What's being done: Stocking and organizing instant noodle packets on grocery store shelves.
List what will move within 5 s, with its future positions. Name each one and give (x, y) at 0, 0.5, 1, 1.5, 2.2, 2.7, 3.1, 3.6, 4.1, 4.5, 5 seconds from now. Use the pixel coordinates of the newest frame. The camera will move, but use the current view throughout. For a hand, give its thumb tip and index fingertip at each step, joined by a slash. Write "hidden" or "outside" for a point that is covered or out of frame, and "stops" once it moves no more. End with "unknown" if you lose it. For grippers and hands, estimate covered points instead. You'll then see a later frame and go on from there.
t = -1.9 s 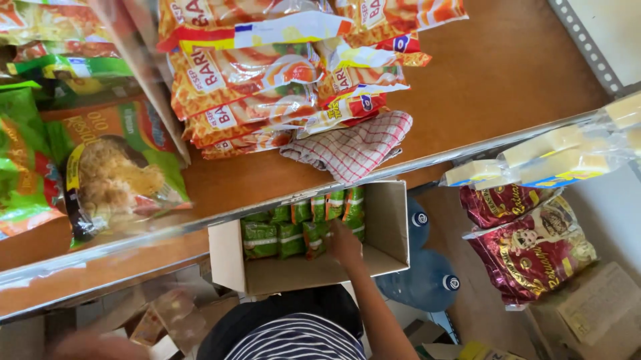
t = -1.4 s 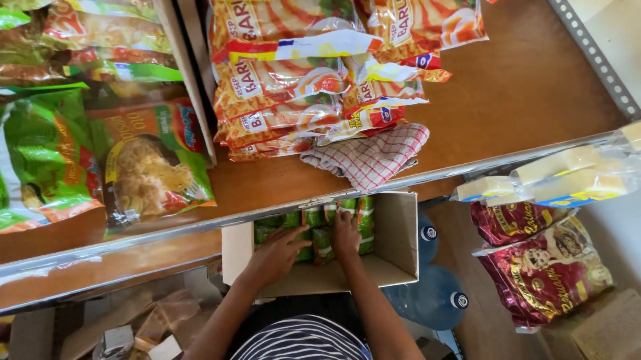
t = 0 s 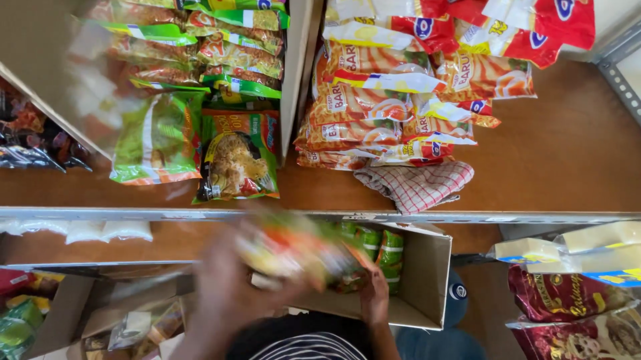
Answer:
green-orange Soto noodle packet: (301, 252) (226, 139) (236, 144) stops
green-orange Soto noodle packet: (392, 248) (392, 248) (392, 248) (399, 250) (371, 265) (313, 304) (153, 98) (176, 108) (144, 121) stops
left hand: (301, 269)/(255, 217) (241, 135)/(203, 70) (339, 287)/(356, 267) (329, 268)/(335, 256) (346, 294)/(359, 246) (306, 309)/(293, 278) (184, 139)/(130, 105) (191, 148)/(176, 131) (337, 283)/(354, 278) (324, 271)/(335, 265) (344, 286)/(333, 235)
right hand: (367, 280)/(362, 265) (351, 275)/(343, 276) (369, 278)/(372, 267) (382, 257)/(405, 253) (373, 285)/(372, 277) (370, 274)/(365, 267) (354, 291)/(355, 281) (358, 299)/(359, 287) (342, 277)/(344, 263) (339, 252)/(354, 250) (369, 269)/(367, 269)

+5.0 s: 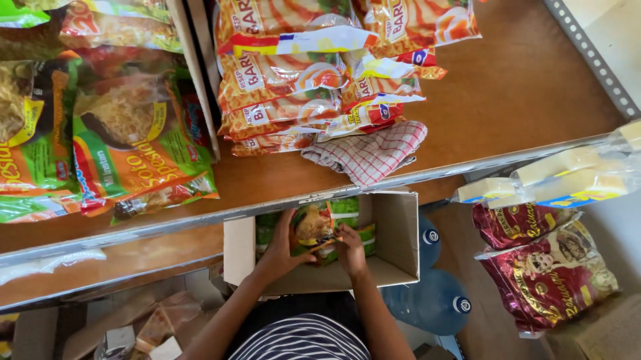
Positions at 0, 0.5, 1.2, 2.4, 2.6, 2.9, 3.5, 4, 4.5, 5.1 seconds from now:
green-orange Soto noodle packet: (314, 226) (329, 251) (96, 52) (2, 77) stops
green-orange Soto noodle packet: (346, 211) (346, 211) (346, 211) (335, 216) (329, 230) (332, 249) (34, 132) (11, 66) (20, 93) (20, 93)
left hand: (313, 258)/(293, 209) (312, 286)/(321, 242) (168, 102)/(68, 49) (293, 263)/(306, 252) (306, 282)/(297, 224) (304, 311)/(305, 238) (26, 181)/outside (62, 127)/outside (49, 217)/(40, 222) (318, 275)/(333, 256)
right hand: (337, 233)/(336, 233) (356, 235)/(335, 227) (340, 225)/(333, 227) (348, 225)/(348, 217) (354, 235)/(355, 230) (384, 268)/(387, 260) (312, 286)/(336, 236) (314, 269)/(316, 226) (332, 243)/(328, 227) (327, 241)/(322, 231)

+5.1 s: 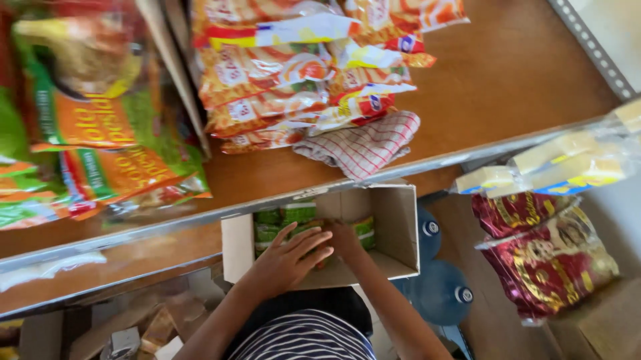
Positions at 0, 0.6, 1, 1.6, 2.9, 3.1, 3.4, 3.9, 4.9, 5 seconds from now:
green-orange Soto noodle packet: (322, 245) (286, 246) outside (42, 72) stops
green-orange Soto noodle packet: (291, 245) (291, 245) (291, 245) hidden (290, 239) (293, 243) (290, 244) outside outside outside
left hand: (315, 270)/(328, 249) (252, 266)/(240, 228) (167, 263)/(135, 282) (252, 259)/(260, 257) (285, 246)/(286, 219) (296, 255)/(289, 222) (283, 263)/(276, 233) outside (297, 280)/(314, 267) (284, 268)/(302, 253)
right hand: (323, 235)/(318, 226) (344, 251)/(351, 243) (75, 102)/(69, 108) (252, 235)/(248, 228) (305, 236)/(302, 233) (309, 241)/(308, 238) (309, 253)/(313, 228) (300, 245)/(296, 223) (296, 244)/(286, 221) (292, 234)/(283, 212)

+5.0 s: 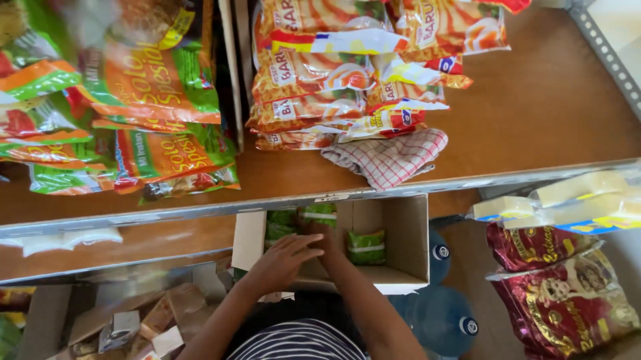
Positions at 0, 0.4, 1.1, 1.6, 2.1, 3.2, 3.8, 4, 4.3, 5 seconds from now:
green-orange Soto noodle packet: (319, 214) (319, 220) (302, 279) outside hidden (36, 20) stops
green-orange Soto noodle packet: (366, 247) (366, 247) (366, 247) (366, 247) (366, 247) (334, 266) (132, 87) outside outside outside
left hand: (302, 264)/(322, 253) (294, 243)/(303, 222) (279, 294)/(282, 254) (45, 26)/outside unknown
right hand: (311, 236)/(305, 213) (321, 225)/(318, 215) (371, 255)/(382, 234) (365, 248)/(372, 227) (393, 262)/(394, 248) (343, 271)/(342, 256) (339, 247)/(331, 240) (342, 248)/(332, 241) (343, 250)/(335, 244) (335, 259)/(334, 247)

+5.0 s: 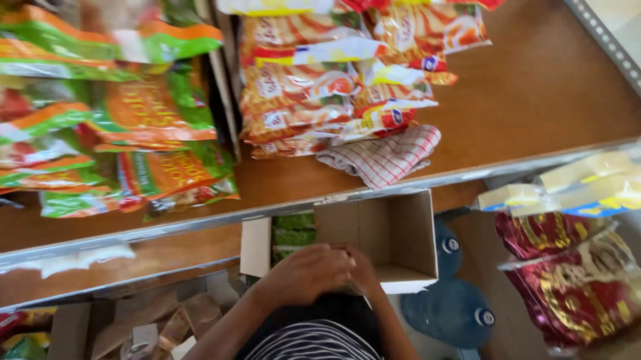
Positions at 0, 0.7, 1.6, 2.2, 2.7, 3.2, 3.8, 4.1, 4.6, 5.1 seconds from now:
green-orange Soto noodle packet: (293, 222) (291, 228) (322, 246) outside outside outside hidden hidden hidden outside
green-orange Soto noodle packet: (290, 242) (290, 242) (290, 242) (290, 242) (290, 242) (290, 242) (290, 242) (282, 241) (311, 253) (235, 298)
left hand: (326, 286)/(342, 277) (287, 275)/(311, 264) (316, 273)/(312, 232) outside unknown
right hand: (336, 258)/(335, 247) (310, 231)/(320, 226) (352, 240)/(339, 236) (334, 248)/(328, 243) (340, 258)/(333, 251) (336, 259)/(330, 253) (310, 245)/(309, 238) (299, 243)/(301, 232) (321, 261)/(315, 240) (350, 264)/(376, 225)

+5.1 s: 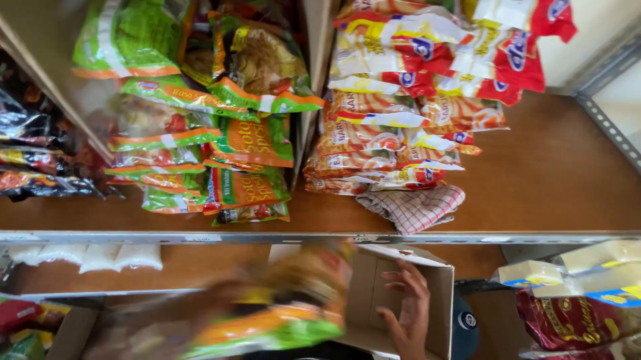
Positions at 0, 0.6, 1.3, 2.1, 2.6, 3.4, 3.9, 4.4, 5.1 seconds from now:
green-orange Soto noodle packet: (280, 305) (232, 28) hidden hidden hidden hidden hidden hidden hidden
open cardboard noodle box: (366, 300) (366, 300) (366, 300) (389, 344) outside outside outside outside outside
red-and-white checkered cloth: (414, 207) (414, 207) (412, 220) outside outside (543, 355) (466, 354) outside outside
left hand: (233, 352)/(244, 304) (182, 53)/(173, 45) (314, 323)/(326, 298) (344, 328)/(349, 295) (476, 351)/(496, 315) (534, 327)/(566, 299) (536, 318)/(591, 283) (573, 346)/outside outside
right hand: (373, 307)/(402, 271) (374, 308)/(383, 281) (410, 241)/(418, 232) outside outside outside/(578, 354) (473, 343)/(472, 324) outside/(453, 349) outside

